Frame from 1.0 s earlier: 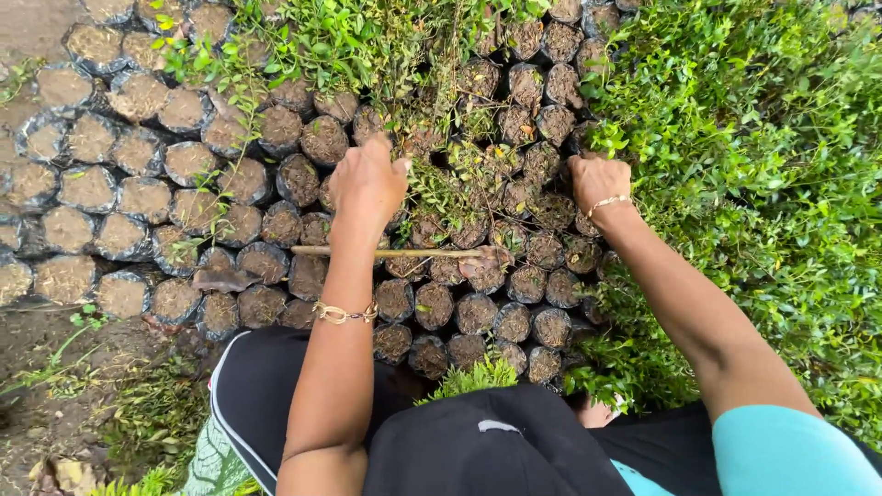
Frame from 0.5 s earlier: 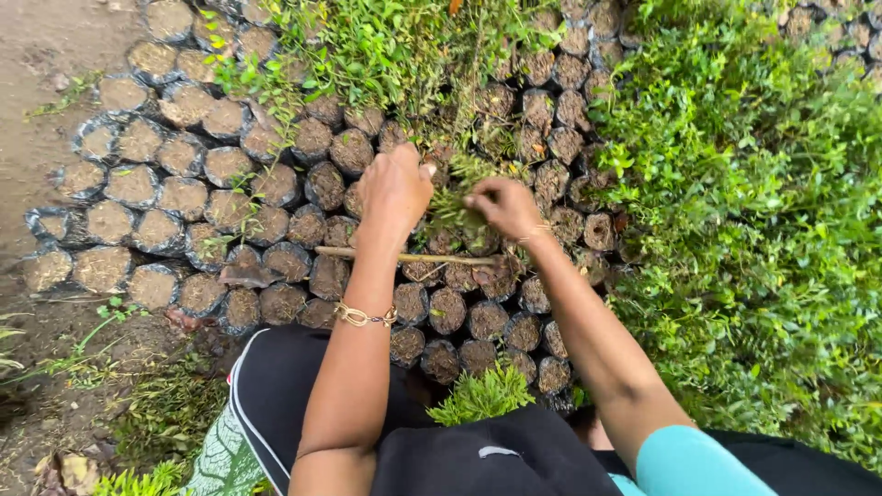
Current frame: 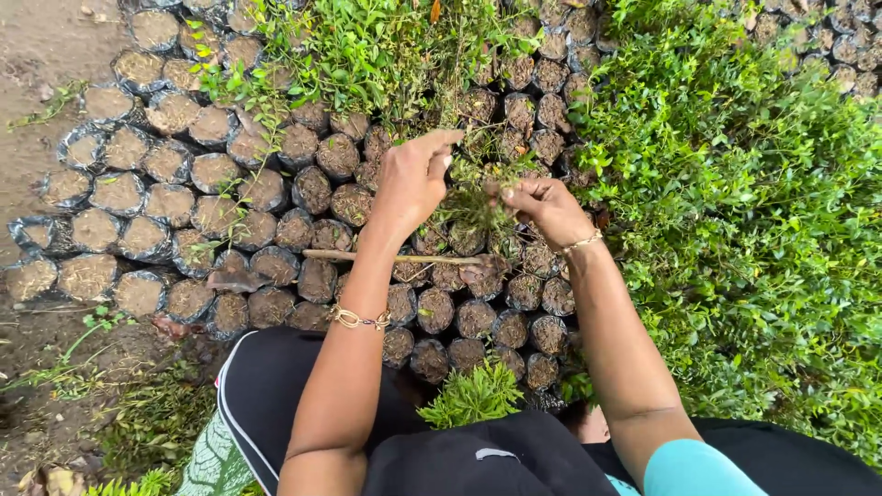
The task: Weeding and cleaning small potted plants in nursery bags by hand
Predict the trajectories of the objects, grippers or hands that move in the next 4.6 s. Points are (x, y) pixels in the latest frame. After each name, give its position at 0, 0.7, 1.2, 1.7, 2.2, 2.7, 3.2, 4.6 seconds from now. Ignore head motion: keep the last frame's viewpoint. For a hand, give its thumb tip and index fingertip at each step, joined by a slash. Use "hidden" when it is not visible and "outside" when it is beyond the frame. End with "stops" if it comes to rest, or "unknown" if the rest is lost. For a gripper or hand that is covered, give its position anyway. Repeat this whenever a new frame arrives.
tangled clump of small-leaved cuttings: (477, 197) (504, 194) (521, 216) (508, 202) (480, 194) (472, 190) stops
bunch of green leafy sprigs: hidden hidden hidden hidden hidden hidden (435, 196) (365, 190)
left hand: (436, 162)/(461, 138) (472, 169)/(485, 146) (488, 197)/(501, 174) (487, 215)/(488, 202) (411, 233)/(410, 228) (405, 256)/(399, 250) (436, 240)/(431, 234) (405, 224)/(401, 218)
right hand: (502, 189)/(506, 202) (523, 198)/(520, 199) (523, 201)/(512, 198) (502, 204)/(487, 187) (497, 227)/(485, 212) (488, 195)/(485, 201) (444, 229)/(444, 230) (477, 204)/(479, 202)

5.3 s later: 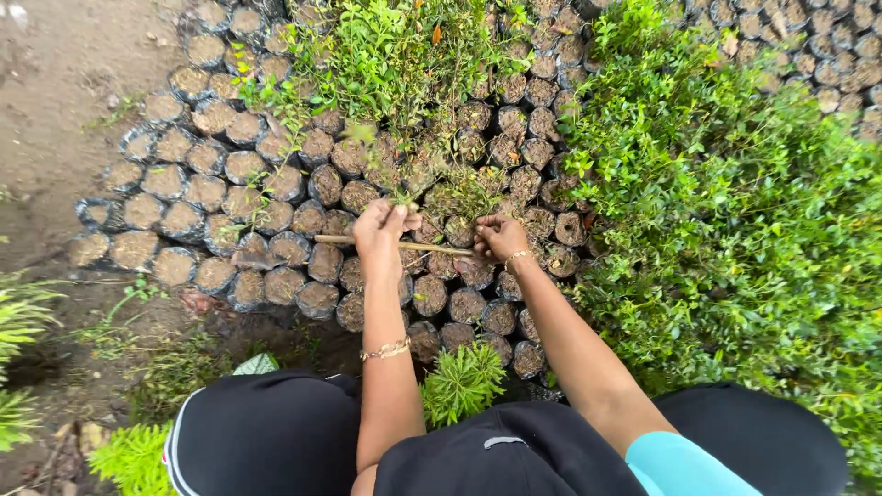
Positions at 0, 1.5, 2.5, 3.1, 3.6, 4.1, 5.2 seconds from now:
bunch of green leafy sprigs: (379, 163) (375, 193) (410, 140) (477, 180) (415, 131) (394, 97) (597, 191)
left hand: (403, 207)/(406, 202) (405, 214)/(400, 218) (414, 190)/(417, 186) (445, 215)/(451, 208) (385, 173)/(395, 168) (388, 151)/(392, 147) (502, 232)/(497, 196)
right hand: (478, 231)/(477, 224) (474, 213)/(479, 197) (497, 203)/(499, 193) (484, 222)/(485, 227) (448, 148)/(455, 146) (458, 159)/(462, 157) (561, 212)/(563, 218)

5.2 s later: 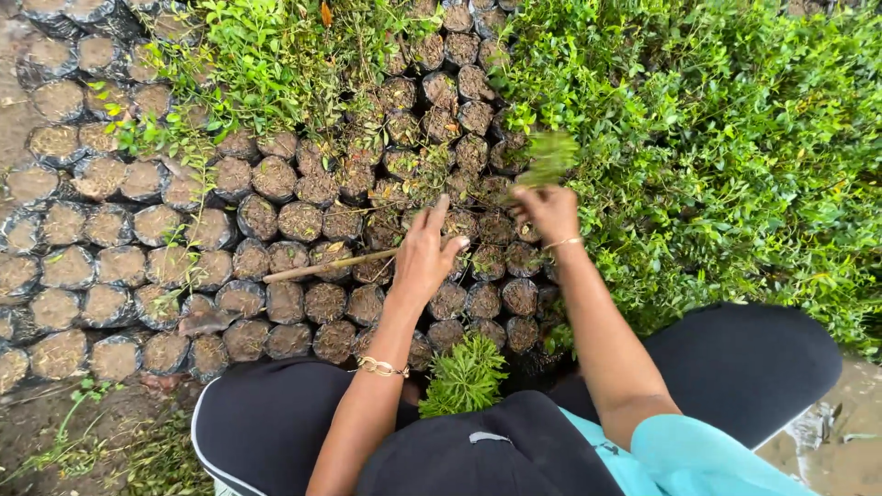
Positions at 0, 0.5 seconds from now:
left hand: (457, 236)/(443, 198) (419, 237)/(405, 216)
right hand: (515, 190)/(519, 194) (541, 184)/(552, 198)

